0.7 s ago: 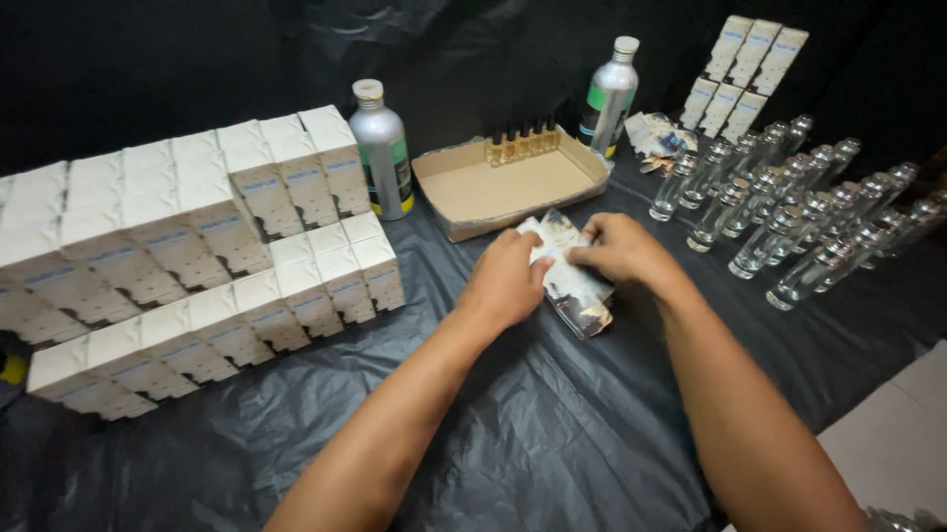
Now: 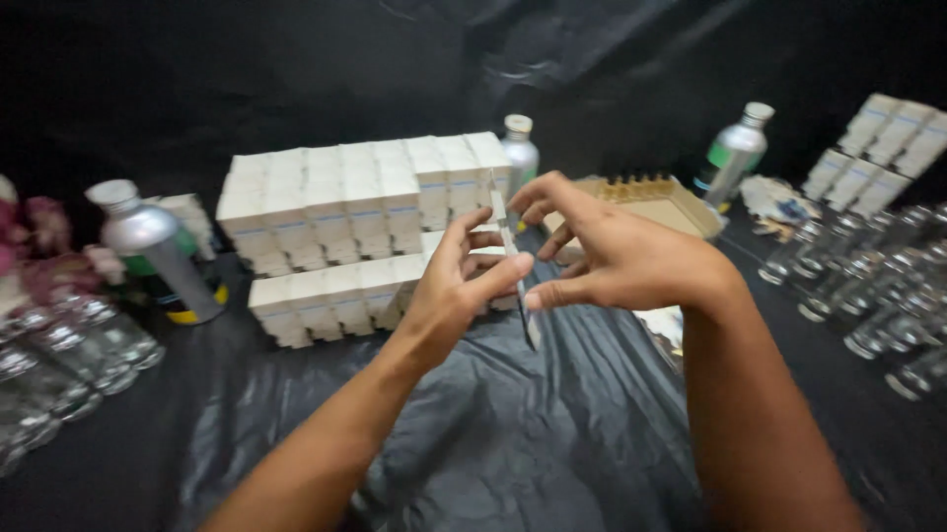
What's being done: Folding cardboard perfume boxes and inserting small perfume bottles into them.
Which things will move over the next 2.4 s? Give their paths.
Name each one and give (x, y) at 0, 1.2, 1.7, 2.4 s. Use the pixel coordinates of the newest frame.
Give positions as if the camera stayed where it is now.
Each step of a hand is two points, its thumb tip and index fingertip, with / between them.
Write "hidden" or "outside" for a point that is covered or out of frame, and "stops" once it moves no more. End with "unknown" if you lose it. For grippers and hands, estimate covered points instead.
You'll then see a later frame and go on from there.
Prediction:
flat printed cardboard perfume box: (515, 266) (402, 278) (394, 272) (391, 274)
left hand: (528, 257)/(489, 215) (415, 257)/(410, 261) (402, 248)/(405, 248) (395, 246)/(397, 249)
right hand: (524, 307)/(516, 211) (429, 237)/(438, 247) (430, 313)/(440, 310) (440, 296)/(437, 272)

